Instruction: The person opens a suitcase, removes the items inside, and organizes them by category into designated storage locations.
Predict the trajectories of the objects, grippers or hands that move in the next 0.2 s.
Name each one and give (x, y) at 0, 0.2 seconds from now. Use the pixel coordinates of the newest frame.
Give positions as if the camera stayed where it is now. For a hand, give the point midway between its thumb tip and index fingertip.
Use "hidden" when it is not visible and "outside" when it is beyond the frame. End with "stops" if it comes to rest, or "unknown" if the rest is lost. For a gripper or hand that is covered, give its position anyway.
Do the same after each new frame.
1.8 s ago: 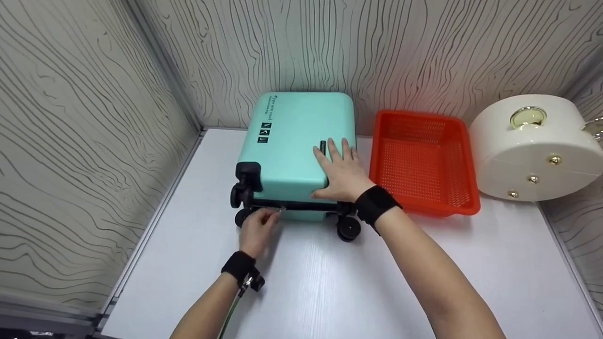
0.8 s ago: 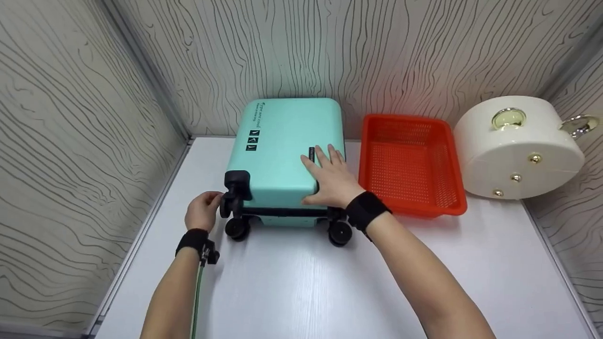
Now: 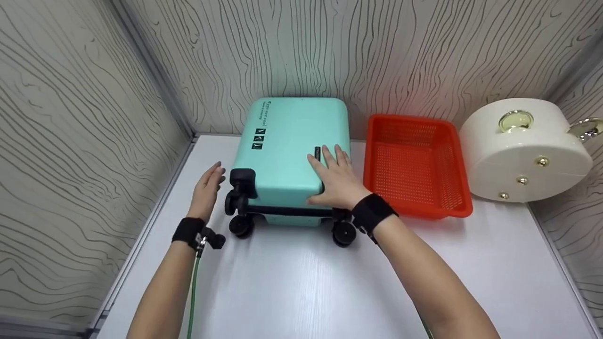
left hand: (229, 175) (245, 173)

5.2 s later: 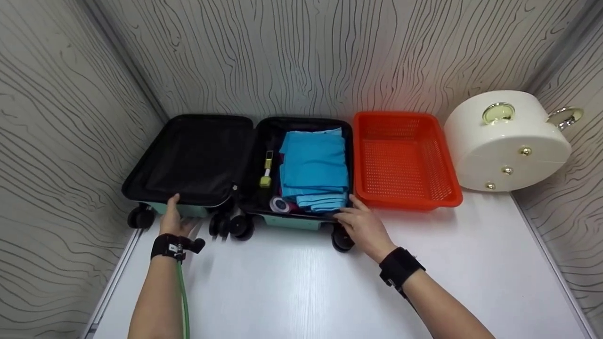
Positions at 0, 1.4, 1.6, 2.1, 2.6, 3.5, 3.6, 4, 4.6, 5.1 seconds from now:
red plastic basket: (404, 160) (404, 160) (404, 160) (404, 160) (404, 160) (399, 164) (397, 165) (392, 171) stops
left hand: (183, 207) (170, 212) (172, 212) (167, 212) (177, 186) (299, 220) (298, 212) (278, 182) (286, 173) (285, 171)
right hand: (345, 227) (332, 222) (332, 223) (331, 223) (331, 223) (372, 211) (369, 213) (363, 218) (361, 206) (348, 192)

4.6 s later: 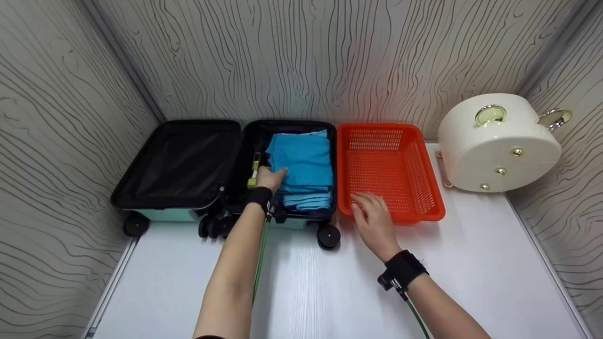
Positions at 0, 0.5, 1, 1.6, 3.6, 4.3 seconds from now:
plain blue folded cloth: (301, 163) (302, 160) (301, 180) (311, 169) (378, 182) (383, 182)
light blue garment with striped trim: (306, 200) (306, 200) (306, 200) (306, 200) (306, 200) (301, 171)
left hand: (284, 176) (283, 174) (283, 186) (315, 174) (359, 176) (284, 172)
right hand: (358, 207) (345, 194) (334, 189) (316, 182) (407, 195) (353, 174)

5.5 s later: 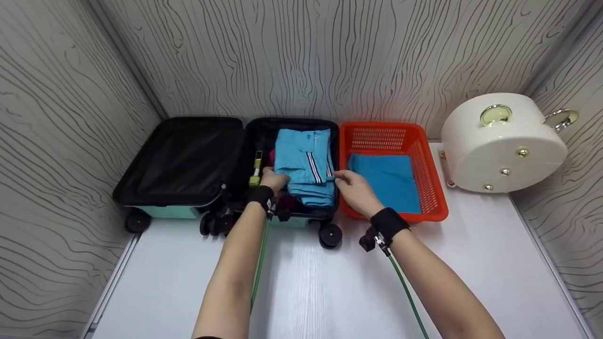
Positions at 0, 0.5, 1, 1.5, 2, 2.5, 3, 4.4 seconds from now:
light blue garment with striped trim: (305, 166) (303, 162) (302, 173) (314, 161) (361, 154) (386, 167) (384, 172) (382, 173)
pink-red garment: (273, 158) (273, 158) (273, 158) (273, 158) (273, 158) (273, 158) (273, 158) (299, 170)
left hand: (289, 181) (287, 171) (289, 181) (297, 169) (343, 162) (368, 176) (370, 183) (292, 198)
right hand: (342, 185) (341, 190) (334, 184) (345, 175) (391, 167) (417, 179) (418, 187) (322, 181)

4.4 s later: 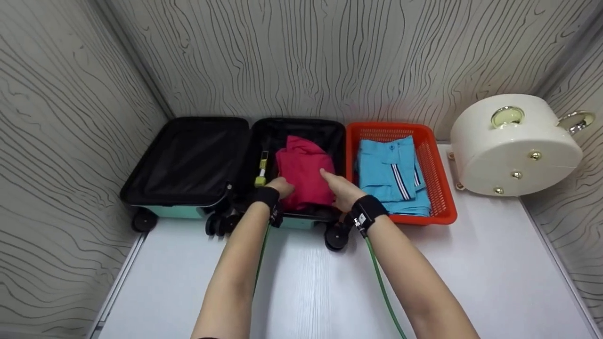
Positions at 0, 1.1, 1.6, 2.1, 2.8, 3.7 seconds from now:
pink-red garment: (305, 171) (305, 166) (304, 162) (307, 166) (313, 169) (373, 139)
left hand: (298, 199) (301, 200) (307, 195) (315, 187) (317, 180) (351, 147)
right hand: (328, 183) (329, 188) (329, 185) (327, 186) (333, 173) (401, 151)

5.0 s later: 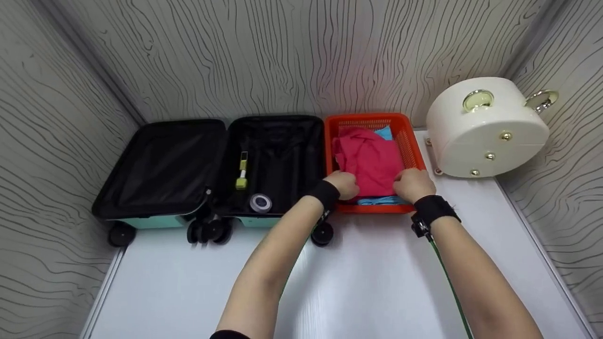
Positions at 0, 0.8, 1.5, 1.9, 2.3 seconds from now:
left hand: (360, 200) (357, 199) (352, 211) (344, 189) (285, 177)
right hand: (402, 190) (404, 193) (448, 139) (487, 109) (486, 103)

